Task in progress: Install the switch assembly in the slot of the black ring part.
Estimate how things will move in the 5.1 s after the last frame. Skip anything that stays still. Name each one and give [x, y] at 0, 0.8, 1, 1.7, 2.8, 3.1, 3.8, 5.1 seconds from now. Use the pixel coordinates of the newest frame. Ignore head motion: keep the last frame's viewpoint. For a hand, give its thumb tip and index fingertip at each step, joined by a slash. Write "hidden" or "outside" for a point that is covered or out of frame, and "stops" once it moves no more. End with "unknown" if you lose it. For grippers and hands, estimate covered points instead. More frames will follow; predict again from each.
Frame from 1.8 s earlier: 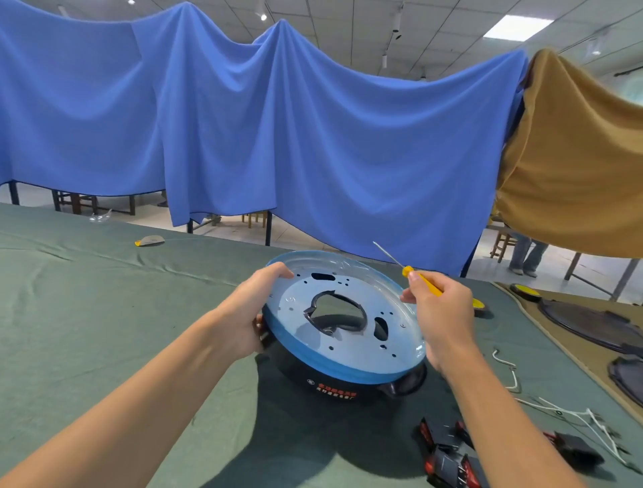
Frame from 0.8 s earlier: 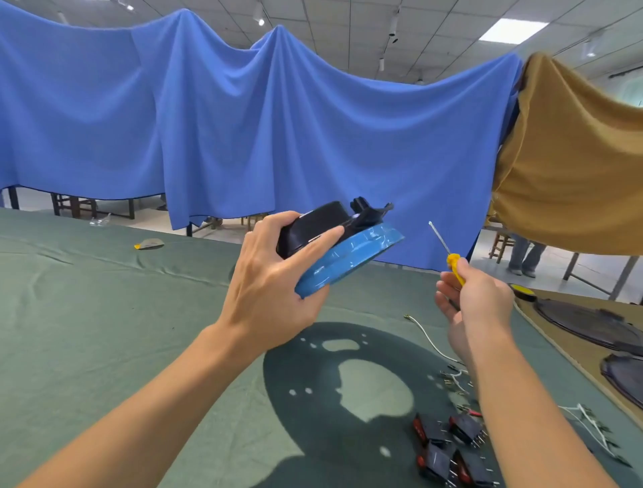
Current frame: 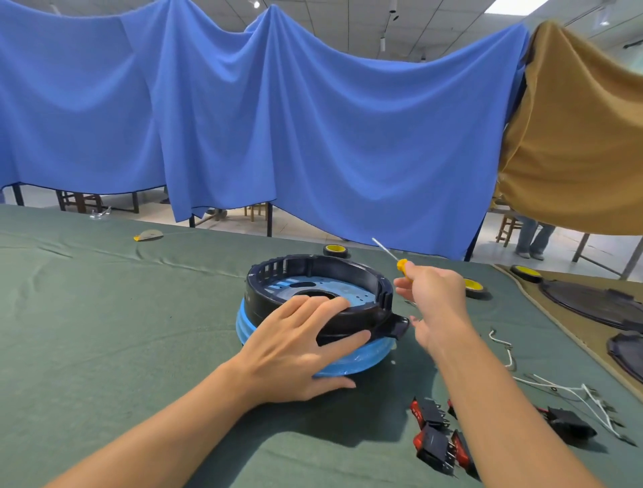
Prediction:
black ring with blue metal base: [318, 310] [314, 313] [313, 314] [298, 315] [290, 319] [286, 315] [290, 314] [298, 315]
yellow-handled screwdriver: [403, 265] [410, 328] [406, 335] hidden hidden hidden hidden [397, 328]
black switch with red rocker: [428, 414] [428, 414] [428, 414] [428, 414] [428, 414] [428, 414] [428, 414] [415, 399]
left hand: [355, 368]/[359, 324] [343, 351]/[342, 301] [344, 355]/[340, 305] [319, 311]/[293, 316] [284, 289]/[269, 308] [269, 290]/[248, 328] [299, 309]/[292, 317] [313, 317]/[305, 315]
right hand: [403, 261]/[399, 270] [413, 329]/[419, 328] [415, 339]/[419, 332] [337, 304]/[351, 324] [339, 293]/[351, 310] [332, 290]/[344, 309] [349, 294]/[343, 303] [398, 407]/[379, 370]

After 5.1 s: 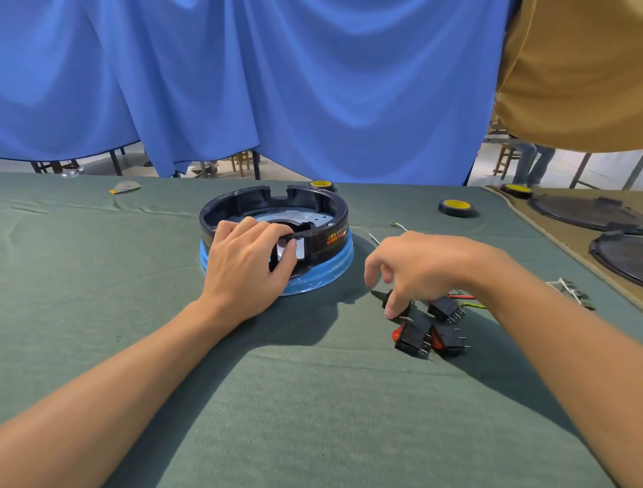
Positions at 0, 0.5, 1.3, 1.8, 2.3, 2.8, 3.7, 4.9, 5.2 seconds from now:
black switch with red rocker: [396, 304] [358, 278] [316, 231] [319, 236] [316, 249] [313, 243] [308, 231] [314, 253] [317, 254]
left hand: [290, 237]/[285, 239] [292, 239]/[287, 236] [311, 239]/[302, 217] [298, 238]/[309, 218] [296, 231]/[311, 216] [295, 232]/[309, 213] [314, 236]/[298, 237] [273, 229]/[267, 245] [281, 230]/[274, 246]
right hand: [380, 313]/[362, 285] [356, 265]/[336, 259] [317, 251]/[321, 212] [318, 246]/[319, 226] [296, 262]/[315, 257] [300, 258]/[318, 250] [312, 239]/[307, 213] [309, 266]/[306, 239] [312, 267]/[307, 239]

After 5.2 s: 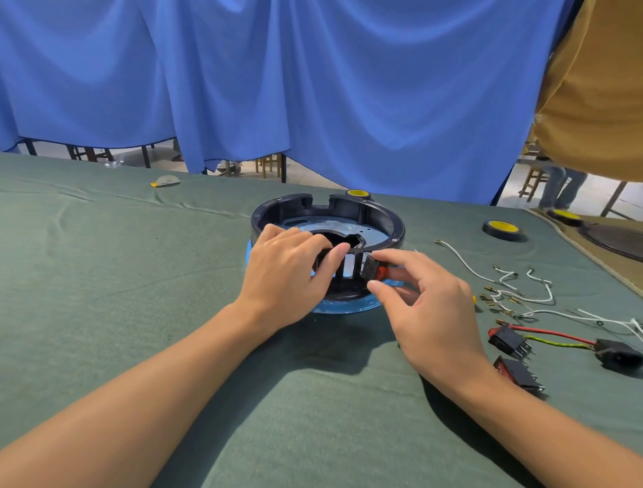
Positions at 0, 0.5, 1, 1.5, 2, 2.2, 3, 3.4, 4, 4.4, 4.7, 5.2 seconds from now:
black switch with red rocker: [501, 377] [501, 377] [501, 377] [501, 377] [501, 377] [501, 377] [501, 377] [501, 377] [460, 317] [436, 295] [426, 284] [416, 286]
left hand: [340, 240]/[325, 255] [346, 240]/[335, 252] [372, 250]/[356, 247] [370, 240]/[359, 250] [371, 241]/[355, 245] [380, 242]/[354, 248] [358, 272]/[349, 248] [352, 262]/[345, 245] [372, 262]/[367, 239] [405, 285]/[394, 282] [394, 272]/[387, 269] [390, 265]/[380, 265]
right hand: [370, 282]/[368, 252] [366, 280]/[370, 255] [381, 267]/[382, 239] [378, 270]/[382, 251] [377, 267]/[385, 250] [380, 266]/[383, 253] [385, 283]/[364, 242] [430, 305]/[423, 302] [414, 322]/[411, 273] [401, 303]/[416, 252] [409, 295]/[415, 252] [401, 297]/[409, 275]

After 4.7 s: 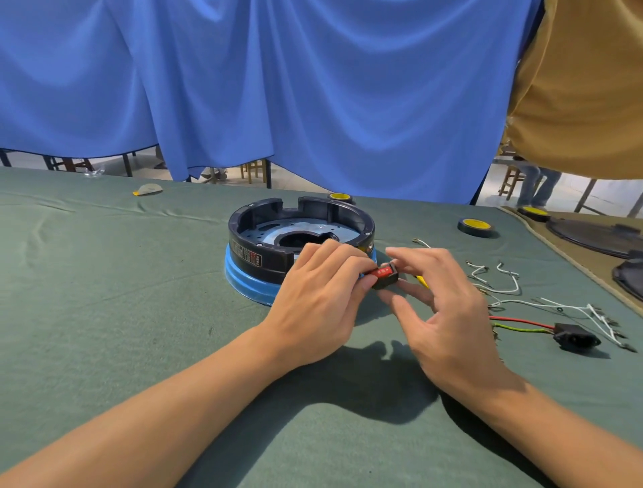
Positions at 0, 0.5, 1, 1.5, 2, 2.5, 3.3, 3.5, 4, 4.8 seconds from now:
black switch with red rocker: [384, 275] [383, 277] [383, 230] [371, 260] [346, 269] [339, 267] stops
left hand: [368, 269]/[363, 266] [364, 263]/[356, 263] [296, 230]/[295, 239] [311, 244]/[308, 255] [325, 244]/[323, 249] [330, 243]/[327, 246] [331, 239]/[332, 243] [334, 242]/[330, 242] [337, 269]/[330, 238] [336, 241]/[331, 242]
right hand: [383, 290]/[387, 249] [375, 292]/[381, 271] [374, 237]/[386, 214] [359, 265]/[378, 249] [334, 279]/[350, 261] [320, 279]/[339, 256] [343, 267]/[335, 243] [344, 268]/[336, 245] [345, 270]/[341, 257] [346, 251]/[338, 249]

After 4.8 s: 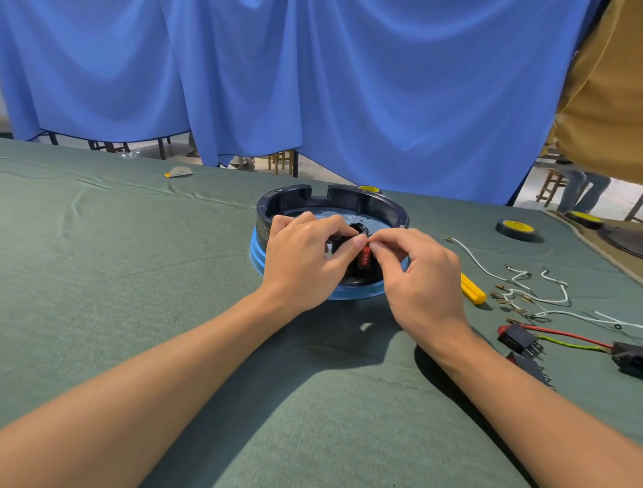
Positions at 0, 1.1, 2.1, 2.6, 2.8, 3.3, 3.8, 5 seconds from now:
left hand: [367, 228]/[360, 231] [362, 222]/[357, 227] [360, 252]/[354, 223] [365, 254]/[355, 225] [366, 249]/[355, 226] [360, 225]/[360, 228] [364, 230]/[359, 231] [362, 237]/[352, 237]
right hand: [376, 241]/[368, 238] [364, 257]/[368, 231] [373, 257]/[368, 259] [369, 250]/[366, 251] [369, 251]/[365, 244] [370, 236]/[367, 229] [371, 236]/[366, 228] [371, 233]/[363, 226]

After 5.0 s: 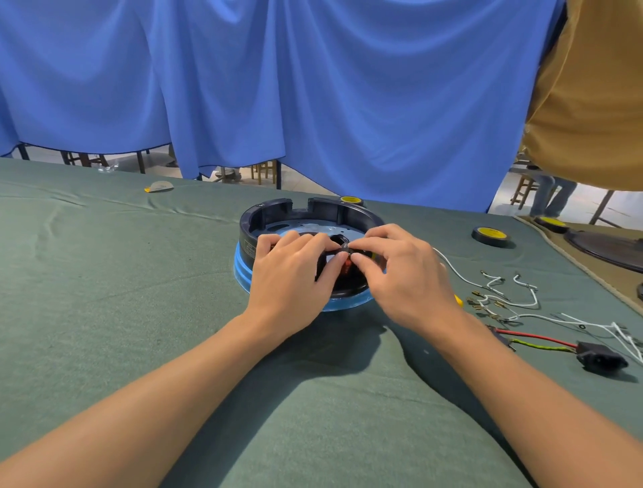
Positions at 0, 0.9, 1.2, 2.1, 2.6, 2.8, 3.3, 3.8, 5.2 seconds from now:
black switch with red rocker: [501, 338] [479, 342] [450, 335] [407, 300] [400, 293] [387, 292] [364, 277] [344, 263] [322, 270]
left hand: [344, 252]/[335, 252] [360, 282]/[350, 247] [361, 282]/[350, 247] [360, 274]/[357, 252] [382, 275]/[375, 272] [367, 266]/[370, 268] [352, 256]/[366, 260] [306, 240]/[298, 263] [329, 245]/[318, 248]
right hand: [353, 248]/[345, 241] [454, 334]/[452, 322] [432, 313]/[429, 310] [407, 308]/[402, 275] [388, 316]/[400, 294] [379, 313]/[377, 294] [361, 288]/[356, 254] [341, 274]/[346, 244] [350, 263]/[341, 237]

